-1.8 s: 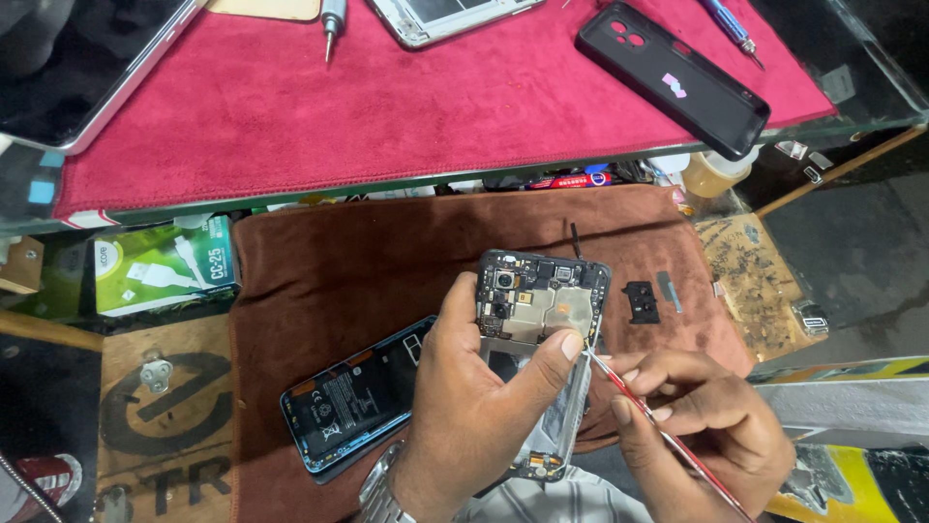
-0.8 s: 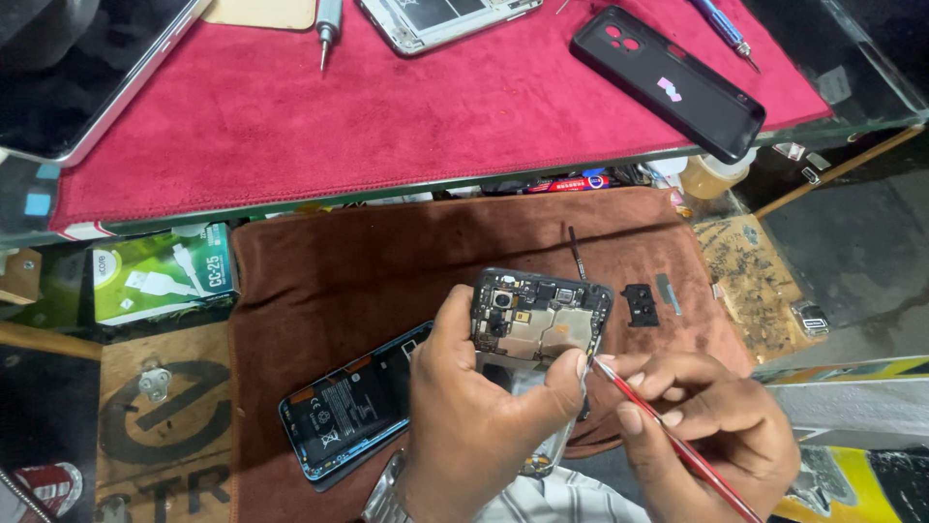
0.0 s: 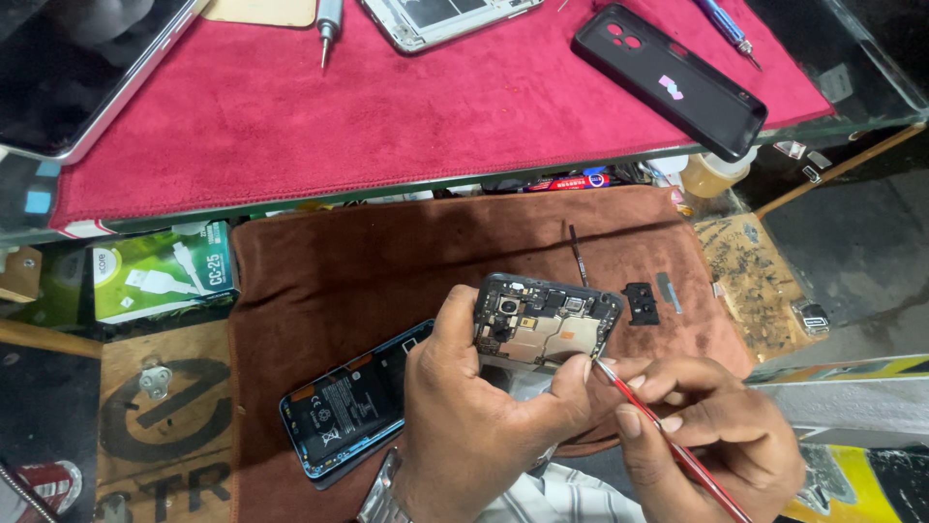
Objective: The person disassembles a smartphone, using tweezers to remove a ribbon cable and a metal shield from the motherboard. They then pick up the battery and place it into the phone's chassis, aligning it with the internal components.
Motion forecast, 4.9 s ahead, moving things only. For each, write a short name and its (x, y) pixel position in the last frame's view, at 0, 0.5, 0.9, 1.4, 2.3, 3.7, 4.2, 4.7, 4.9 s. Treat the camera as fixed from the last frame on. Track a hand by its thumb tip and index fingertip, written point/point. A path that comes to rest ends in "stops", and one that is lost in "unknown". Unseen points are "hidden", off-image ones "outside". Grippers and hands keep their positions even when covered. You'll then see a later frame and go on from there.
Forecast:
open smartphone chassis with exposed motherboard: (537, 369) (538, 370) (539, 373) (540, 373) (540, 373) (542, 372) (565, 377) (557, 403) (557, 409)
red tweezers: (672, 440) (670, 440) (673, 441) (671, 440) (663, 441) (667, 441) (674, 433) (695, 432) (696, 433)
left hand: (586, 364)/(534, 327) (581, 359)/(527, 327) (583, 361)/(525, 329) (582, 360)/(527, 329) (579, 355)/(529, 330) (583, 354)/(529, 329) (563, 355)/(533, 288) (533, 342)/(499, 310) (530, 364)/(502, 299)
right hand: (628, 417)/(669, 431) (622, 406)/(665, 423) (625, 408)/(669, 423) (622, 407)/(663, 424) (613, 406)/(660, 418) (617, 403)/(662, 420) (627, 402)/(671, 416) (648, 395)/(690, 405) (654, 402)/(690, 416)

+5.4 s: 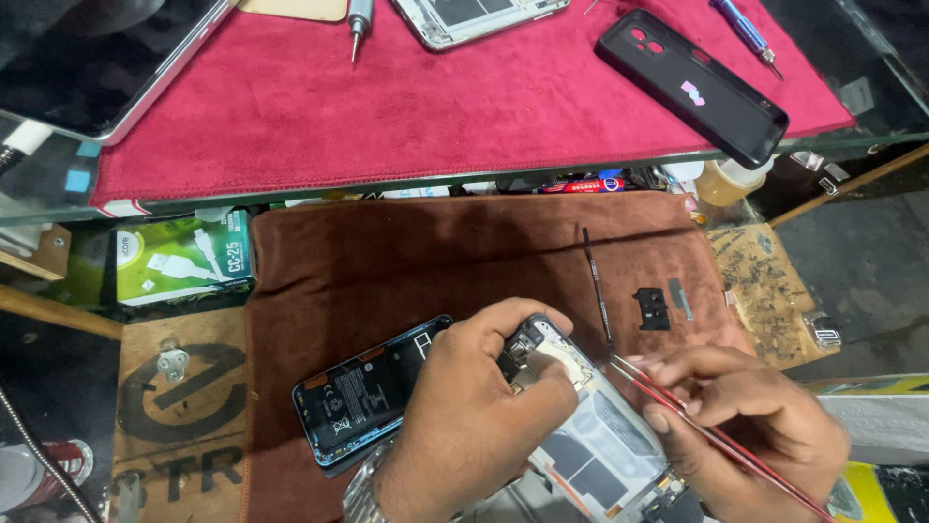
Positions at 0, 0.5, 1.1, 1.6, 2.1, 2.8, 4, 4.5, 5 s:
open smartphone chassis with exposed motherboard: (584, 421) (579, 422) (573, 420) (572, 423) (578, 425) (578, 429) (566, 429) stops
red tweezers: (720, 439) (700, 445) (677, 446) (669, 447) (673, 452) (678, 455) (678, 452) (665, 454) (679, 460)
left hand: (562, 375)/(566, 344) (564, 375)/(563, 330) (567, 376)/(567, 331) (573, 377)/(566, 349) (575, 379)/(569, 354) (571, 380)/(567, 370) (565, 368)/(562, 354) stops
right hand: (656, 412)/(696, 414) (627, 408)/(654, 410) (612, 410)/(641, 420) (610, 418)/(647, 428) (613, 419)/(651, 433) (610, 416)/(646, 426) (610, 416)/(641, 421) (610, 419)/(639, 427) (617, 426)/(646, 430)

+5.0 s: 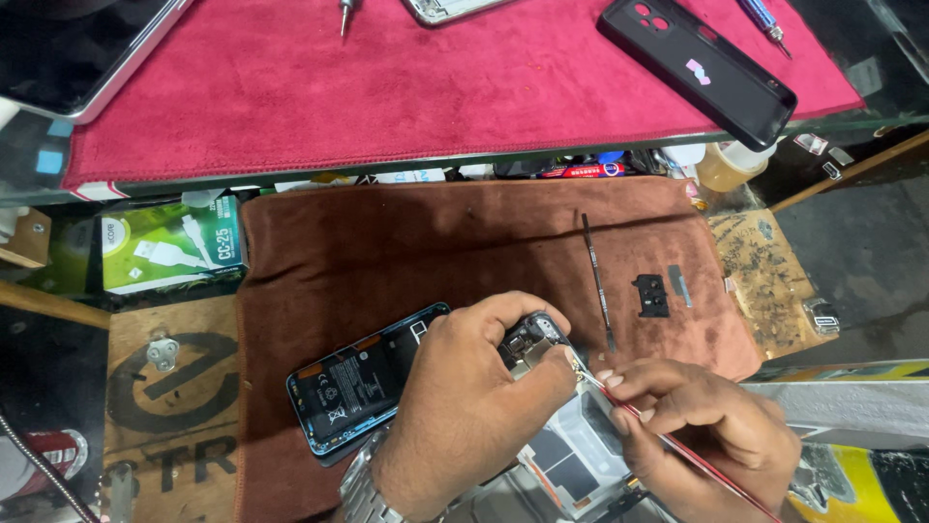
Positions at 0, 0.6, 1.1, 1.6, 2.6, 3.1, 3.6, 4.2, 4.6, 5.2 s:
red tweezers: (679, 447) (682, 456) (681, 456) (677, 455) (675, 455) (679, 457) (684, 457) (685, 459) (680, 462) (656, 472)
left hand: (564, 360)/(561, 343) (570, 386)/(554, 365) (563, 383)/(558, 370) (570, 385)/(555, 371) (563, 377)/(554, 372) (565, 380)/(553, 374) (567, 386)/(557, 379) (566, 388)/(557, 382) (567, 389)/(557, 379) (559, 385)/(556, 385)
right hand: (616, 413)/(646, 418) (621, 426)/(650, 431) (616, 424)/(647, 431) (618, 428)/(645, 433) (610, 417)/(643, 430) (613, 417)/(643, 429) (620, 424)/(650, 436) (616, 425)/(644, 430) (616, 427)/(642, 437) (605, 429)/(639, 450)

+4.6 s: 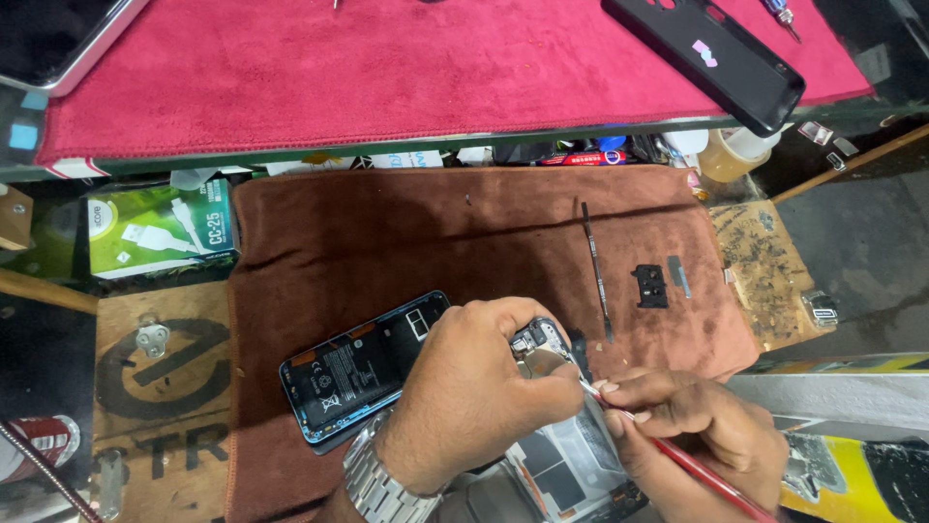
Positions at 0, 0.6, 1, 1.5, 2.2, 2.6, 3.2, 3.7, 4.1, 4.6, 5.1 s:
open smartphone chassis with exposed motherboard: (557, 421) (556, 425) (553, 427) (569, 419) (589, 409) (591, 412) (591, 411) (597, 418) (595, 419) (565, 380) (261, 278)
red tweezers: (679, 455) (642, 468) (627, 469) (697, 439) (806, 374) (798, 383) (796, 377) (792, 380) (787, 386) (792, 389) (679, 292)
left hand: (569, 381)/(557, 371) (560, 376)/(557, 377) (562, 377)/(553, 377) (573, 364)/(566, 328) (604, 384)/(616, 313) (608, 384)/(620, 312) (612, 383)/(623, 313) (614, 394)/(625, 323) (614, 394)/(626, 327) (562, 327)/(563, 274) (29, 244)/(162, 188)
right hand: (615, 419)/(642, 430) (604, 422)/(639, 443) (591, 420)/(631, 444) (659, 412)/(682, 411) (643, 378)/(622, 352) (647, 384)/(616, 349) (643, 380)/(623, 357) (649, 394)/(626, 364) (648, 397)/(638, 379) (652, 365)/(609, 344) (649, 317)/(664, 291)

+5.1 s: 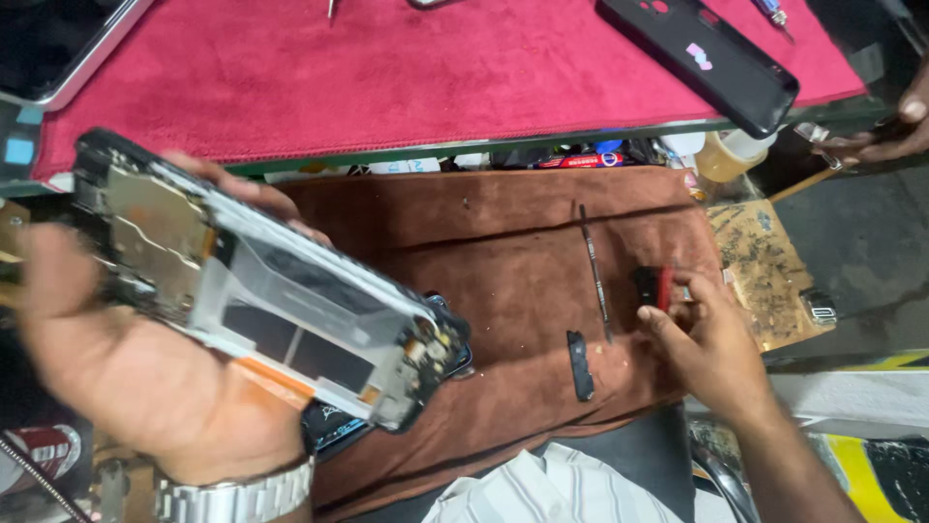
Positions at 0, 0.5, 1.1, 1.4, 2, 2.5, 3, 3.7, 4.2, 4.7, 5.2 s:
open smartphone chassis with exposed motherboard: (261, 283) (262, 285) (158, 287) (151, 267) (148, 267) (228, 274) (294, 338) (117, 266) (505, 310) stops
red tweezers: (665, 288) (593, 297) (614, 288) stops
black phone battery with orange tabs: (331, 423) hidden hidden hidden hidden (408, 411) (558, 334) (579, 312) (570, 342) (534, 357) (519, 359)
left hand: (39, 255)/(165, 199) (21, 261)/(159, 150) outside/(73, 172) outside/(119, 156) outside/(148, 176) (5, 269)/(229, 157) (145, 306)/(302, 226) outside/(52, 166) (425, 246)/(548, 235) stops
right hand: (648, 316)/(662, 290) (613, 323)/(644, 296) (552, 332)/(564, 303) (392, 379)/(386, 340) (370, 397)/(353, 361) (476, 359)/(438, 310) (581, 347)/(563, 286) (615, 331)/(597, 298) (621, 352)/(602, 310) (583, 372)/(568, 321) (570, 363)/(541, 320)

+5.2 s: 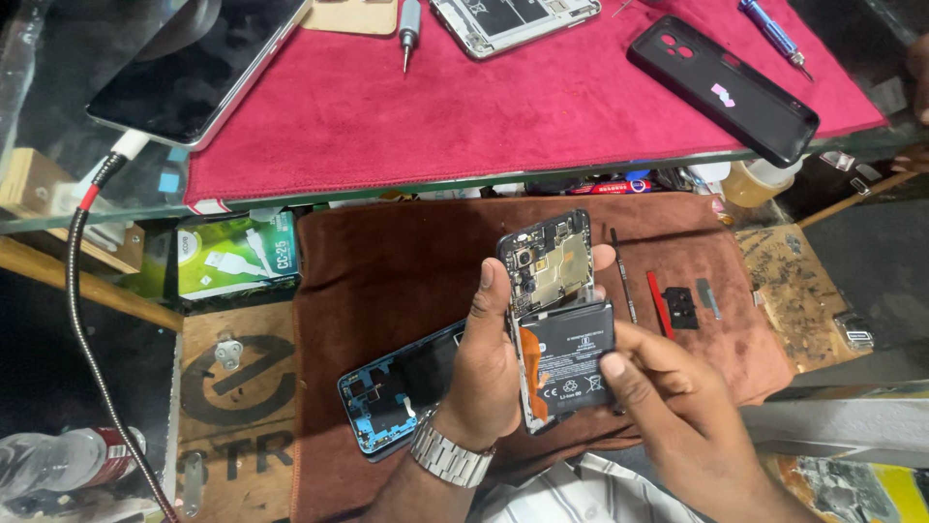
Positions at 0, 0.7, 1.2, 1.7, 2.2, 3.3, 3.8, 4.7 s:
open smartphone chassis with exposed motherboard: (557, 317) (542, 320) (536, 315) (562, 310) (599, 310) (587, 315) (587, 319) (627, 342)
black phone battery with orange tabs: (570, 359) (554, 356) (547, 349) (572, 341) (604, 348) (594, 354) (593, 356) (632, 375)
left hand: (481, 259)/(583, 249) (467, 255)/(571, 246) (454, 251)/(557, 247) (591, 327)/(566, 261) (578, 319)/(598, 270) (567, 309)/(588, 279) (562, 301)/(587, 281) (626, 368)/(646, 299)
right hand: (609, 370)/(580, 331) (593, 352)/(590, 339) (581, 377)/(560, 357) (604, 364)/(587, 347) (627, 379)/(619, 354) (614, 389)/(610, 355) (612, 390)/(606, 360) (670, 350)/(641, 345)

